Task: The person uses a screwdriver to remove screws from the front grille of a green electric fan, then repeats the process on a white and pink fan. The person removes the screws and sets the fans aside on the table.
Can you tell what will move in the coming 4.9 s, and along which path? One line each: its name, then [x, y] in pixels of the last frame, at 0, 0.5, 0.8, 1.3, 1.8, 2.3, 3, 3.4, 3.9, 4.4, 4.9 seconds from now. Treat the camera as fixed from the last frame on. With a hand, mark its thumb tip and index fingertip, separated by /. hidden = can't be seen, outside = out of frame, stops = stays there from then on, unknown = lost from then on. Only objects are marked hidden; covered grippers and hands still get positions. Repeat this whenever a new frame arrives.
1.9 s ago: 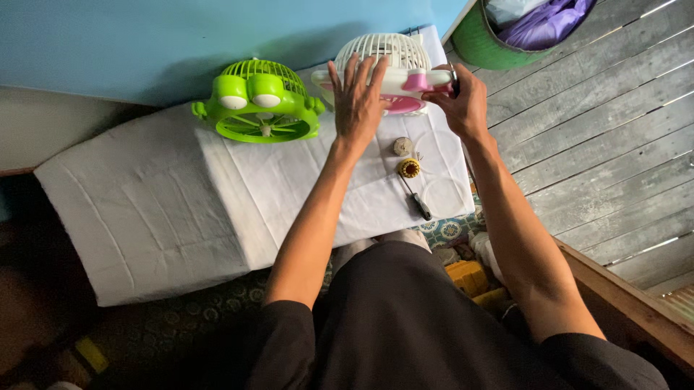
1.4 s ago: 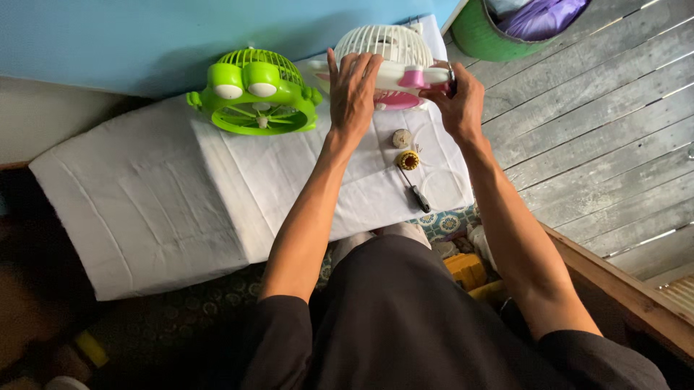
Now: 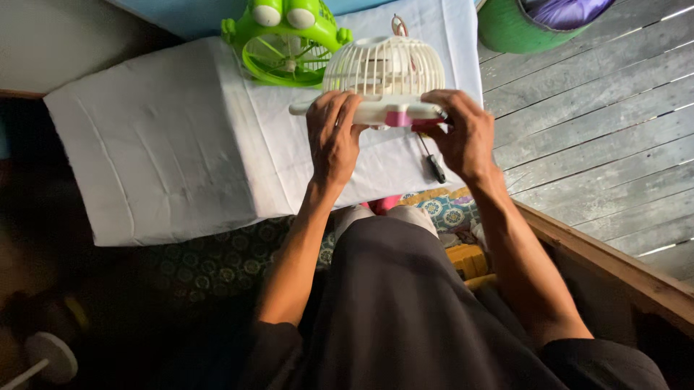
white and pink fan: [383, 87] [359, 125] [350, 138] [341, 145] stops
small dark-handled screwdriver: [436, 119] [402, 148] [385, 162] [359, 184] [359, 200] [365, 207] [475, 146] [464, 130] [445, 126] [443, 125] [462, 121]
left hand: [366, 123]/[358, 96] [335, 158]/[330, 134] [327, 169]/[318, 144] [299, 166]/[305, 167] [331, 167]/[334, 161] [333, 172]/[323, 159] [337, 177]/[317, 159] [339, 176]/[316, 158] [342, 175]/[316, 157] [340, 174]/[319, 158] [338, 178]/[321, 161]
right hand: [416, 127]/[425, 99] [377, 168]/[386, 145] [364, 176]/[372, 155] [352, 184]/[354, 162] [353, 200]/[353, 178] [352, 212]/[354, 183] [464, 143]/[465, 140] [455, 128]/[454, 122] [437, 128]/[438, 119] [437, 126]/[440, 122] [448, 124]/[452, 122]

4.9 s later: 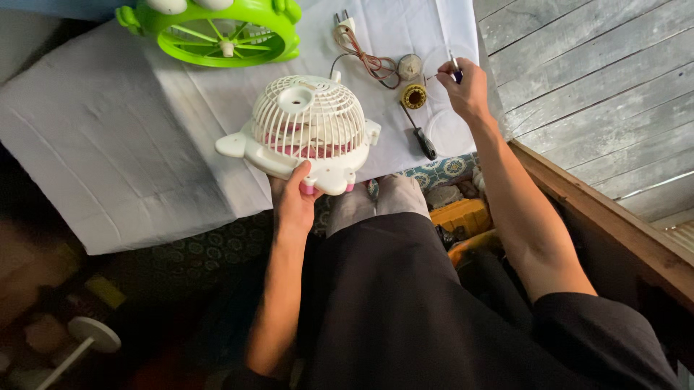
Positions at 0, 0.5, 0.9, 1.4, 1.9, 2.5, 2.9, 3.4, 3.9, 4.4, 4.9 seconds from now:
small dark-handled screwdriver: [455, 69] [424, 111] [376, 146] [348, 160] [338, 165] [337, 160] [338, 156] [345, 166] [342, 170] [330, 172] [332, 167]
tiny metal screw: [432, 77] [397, 119] [349, 159] [328, 174] [329, 173] [331, 171] [332, 170] hidden hidden hidden hidden
right hand: [438, 75]/[444, 71] [402, 120]/[404, 119] [357, 158]/[358, 153] [335, 173]/[335, 162] [333, 177]/[330, 167] [330, 176]/[328, 166] [337, 174]/[334, 161] [347, 171]/[342, 162] [344, 175]/[336, 167] [336, 171]/[329, 168] [336, 170]/[326, 158]

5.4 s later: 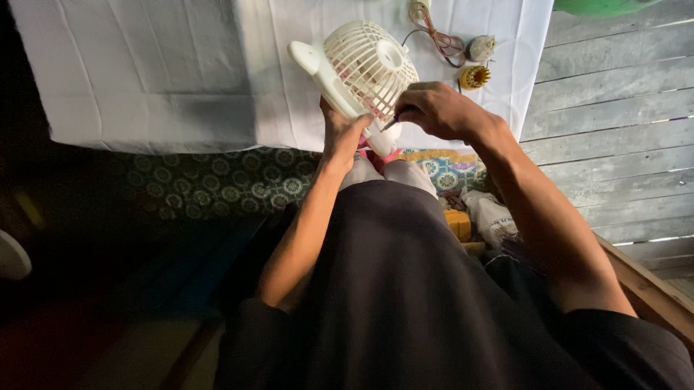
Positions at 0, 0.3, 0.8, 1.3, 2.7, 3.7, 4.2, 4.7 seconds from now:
left hand: [370, 118]/[335, 87] [369, 118]/[335, 86] [370, 116]/[333, 83] [370, 118]/[335, 88] [369, 117]/[335, 87] [370, 118]/[335, 85] [371, 117]/[351, 90] [370, 119]/[336, 85]

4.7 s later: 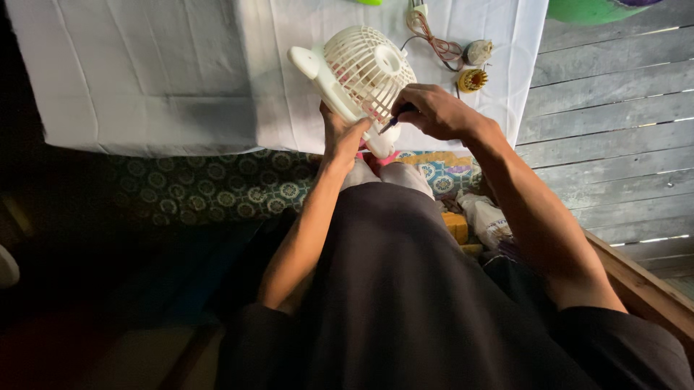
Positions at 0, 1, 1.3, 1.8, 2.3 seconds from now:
left hand: [368, 122]/[335, 89] [370, 123]/[337, 95] [371, 121]/[340, 95] [371, 123]/[336, 95] [373, 121]/[346, 99]

